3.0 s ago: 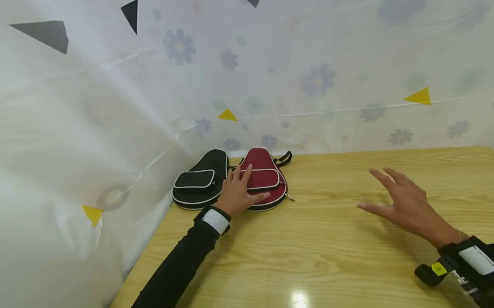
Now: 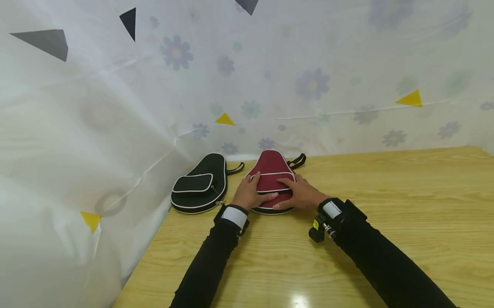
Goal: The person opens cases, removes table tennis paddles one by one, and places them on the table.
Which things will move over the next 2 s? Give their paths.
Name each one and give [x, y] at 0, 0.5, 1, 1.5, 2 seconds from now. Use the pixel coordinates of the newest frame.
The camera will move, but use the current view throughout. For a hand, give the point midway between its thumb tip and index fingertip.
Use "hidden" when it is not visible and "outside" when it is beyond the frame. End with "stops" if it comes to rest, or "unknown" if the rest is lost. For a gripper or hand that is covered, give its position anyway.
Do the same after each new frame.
red table tennis paddle case: [273, 181] [276, 180] [281, 180] [288, 181] [296, 180]
left hand: [269, 183] [273, 183] [279, 183] [286, 183] [296, 183]
right hand: [279, 192] [283, 192] [289, 192] [296, 192] [306, 192]

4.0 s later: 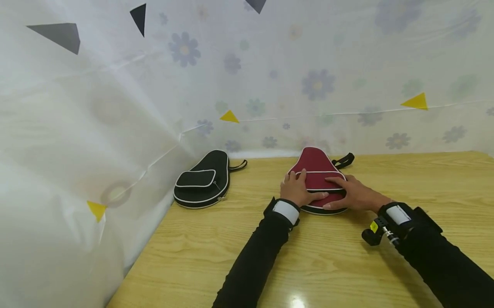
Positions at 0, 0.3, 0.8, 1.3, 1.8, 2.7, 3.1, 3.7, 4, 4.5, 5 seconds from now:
red table tennis paddle case: [316, 179] [318, 181] [317, 180] [317, 180] [320, 181] [322, 183] [324, 185] [326, 186] [327, 188] stops
left hand: [317, 182] [315, 186] [318, 189] [317, 189] [316, 190] [309, 191] [308, 191] [306, 189] [301, 188] stops
right hand: [328, 191] [328, 189] [319, 183] [321, 183] [322, 184] [322, 188] [324, 190] [326, 194] [325, 195] [324, 202] [320, 202]

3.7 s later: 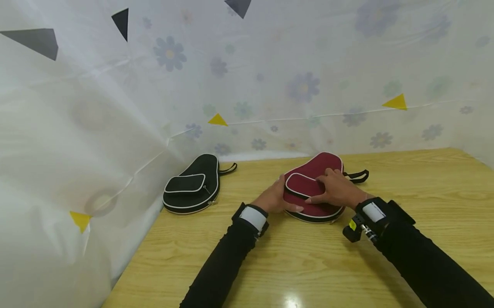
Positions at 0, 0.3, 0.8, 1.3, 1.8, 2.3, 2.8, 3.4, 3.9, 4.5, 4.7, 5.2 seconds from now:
red table tennis paddle case: [315, 186] [316, 187] [317, 189] [318, 190] [319, 191] [316, 190] [317, 191] [322, 194] stops
right hand: [315, 193] [314, 195] [313, 201] [309, 201] [307, 196] [314, 176] [315, 178] [315, 179] [315, 181] [316, 183] stops

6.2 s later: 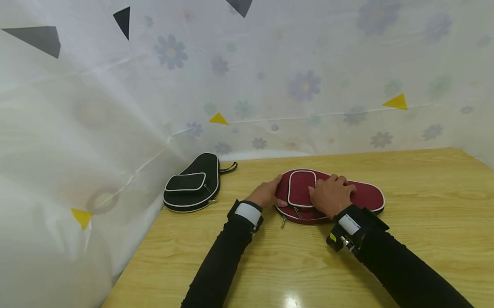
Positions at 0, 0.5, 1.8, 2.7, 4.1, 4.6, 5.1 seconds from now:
red table tennis paddle case: [323, 196] [323, 195] [322, 194] [320, 192] [314, 188] stops
left hand: [287, 188] [287, 209] [283, 223] [286, 221] stops
right hand: [322, 187] [319, 187] [295, 188] [298, 192] [301, 197] [299, 187] [301, 187]

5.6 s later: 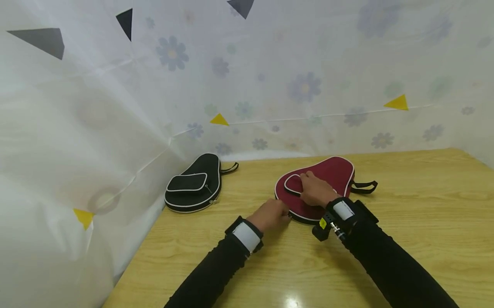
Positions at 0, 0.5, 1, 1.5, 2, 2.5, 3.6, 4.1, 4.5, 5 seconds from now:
right hand: [304, 185] [306, 184] [308, 186] [309, 186] [301, 192] [294, 188] [297, 191] [300, 196] [298, 195] [291, 189]

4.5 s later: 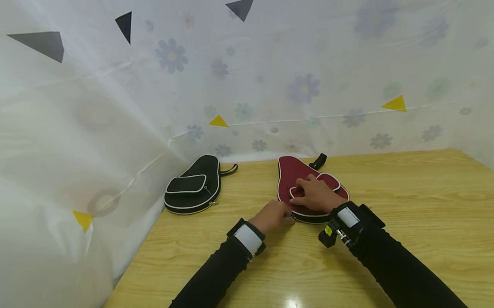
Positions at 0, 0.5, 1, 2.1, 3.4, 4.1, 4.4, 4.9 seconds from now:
right hand: [297, 197] [290, 190] [291, 194] [299, 203] [304, 187] [302, 196] [301, 194] [306, 197]

